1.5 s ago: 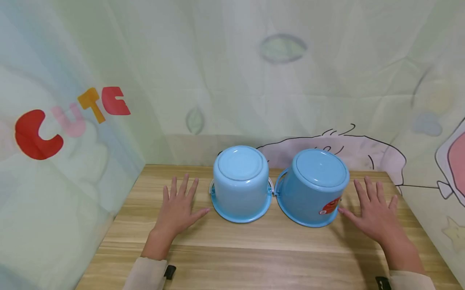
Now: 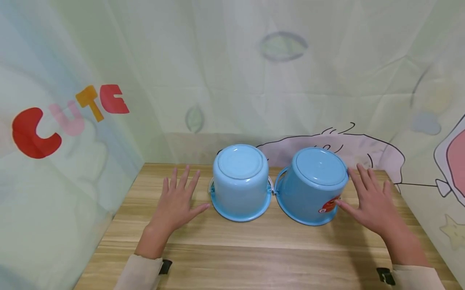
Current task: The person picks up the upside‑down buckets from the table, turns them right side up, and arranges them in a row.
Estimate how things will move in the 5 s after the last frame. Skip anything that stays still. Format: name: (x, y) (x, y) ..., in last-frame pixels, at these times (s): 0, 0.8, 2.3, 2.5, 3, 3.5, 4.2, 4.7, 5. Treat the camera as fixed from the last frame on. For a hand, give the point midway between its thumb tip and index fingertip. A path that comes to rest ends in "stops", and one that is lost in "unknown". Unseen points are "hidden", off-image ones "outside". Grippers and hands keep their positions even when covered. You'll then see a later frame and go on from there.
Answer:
left hand: (196, 188) (199, 188) (206, 208) (207, 210) (208, 214) stops
right hand: (331, 183) (314, 182) (270, 208) (266, 211) (261, 214) (257, 214) (255, 210) stops

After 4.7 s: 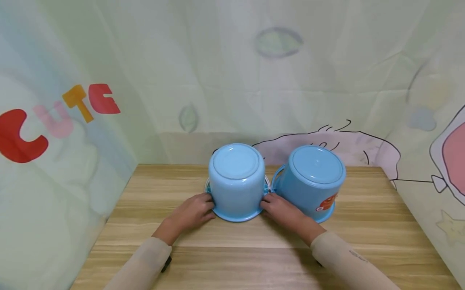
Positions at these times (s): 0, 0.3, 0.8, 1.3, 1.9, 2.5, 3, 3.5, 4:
right hand: (252, 209) (251, 208) (251, 207) (251, 207) (251, 209) (254, 215) (259, 216) (260, 215) (262, 209)

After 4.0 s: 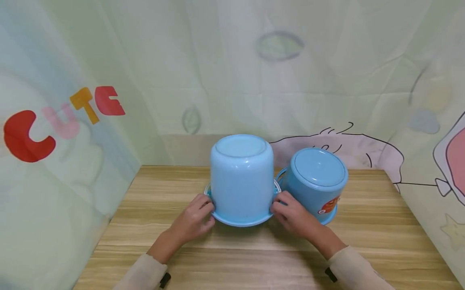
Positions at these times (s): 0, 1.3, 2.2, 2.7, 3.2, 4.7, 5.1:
light blue bucket with white handle: (242, 181) (243, 171) (245, 165) (245, 166) (247, 171) (245, 184) (245, 185)
left hand: (204, 211) (204, 202) (204, 193) (204, 187) (205, 182) (205, 168) (204, 164)
right hand: (263, 211) (267, 200) (270, 194) (270, 189) (272, 186) (269, 168) (267, 162)

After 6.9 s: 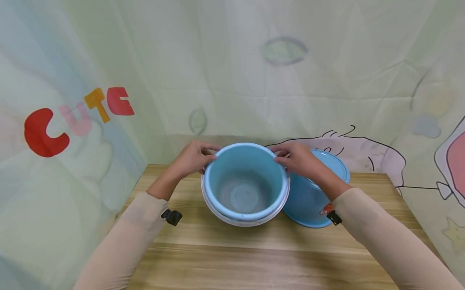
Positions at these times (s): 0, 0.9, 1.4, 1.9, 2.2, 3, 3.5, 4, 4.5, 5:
left hand: (211, 154) (211, 159) (211, 159) (211, 160) (210, 159) (201, 162) (200, 177) (204, 179) (204, 175) (205, 167)
right hand: (262, 156) (260, 162) (260, 162) (259, 163) (261, 160) (271, 166) (269, 184) (266, 185) (265, 179) (265, 170)

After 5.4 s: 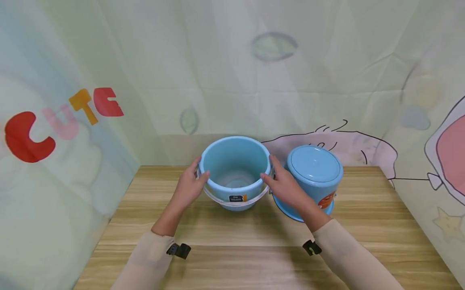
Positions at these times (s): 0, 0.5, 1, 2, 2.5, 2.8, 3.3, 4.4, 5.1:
left hand: (197, 163) (196, 159) (195, 158) (205, 154) (231, 171) (247, 184) (264, 203) (273, 212) (272, 209)

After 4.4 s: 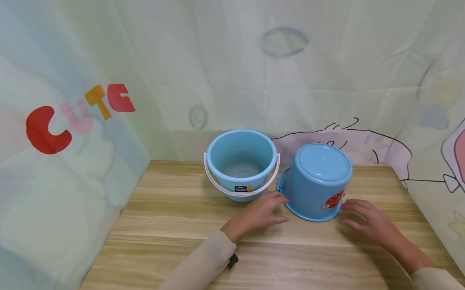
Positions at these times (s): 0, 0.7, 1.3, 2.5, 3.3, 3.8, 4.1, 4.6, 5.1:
blue bucket with red sticker: (317, 183) (317, 183) (316, 183) (317, 183) (320, 182) (318, 180) (318, 178) (317, 176) (319, 171)
left hand: (279, 209) (279, 207) (278, 208) (278, 209) (278, 207) (278, 205) (278, 202) (277, 202) (278, 197)
right hand: (331, 214) (328, 215) (326, 214) (325, 214) (328, 215) (333, 213) (335, 213) (337, 209) (342, 198)

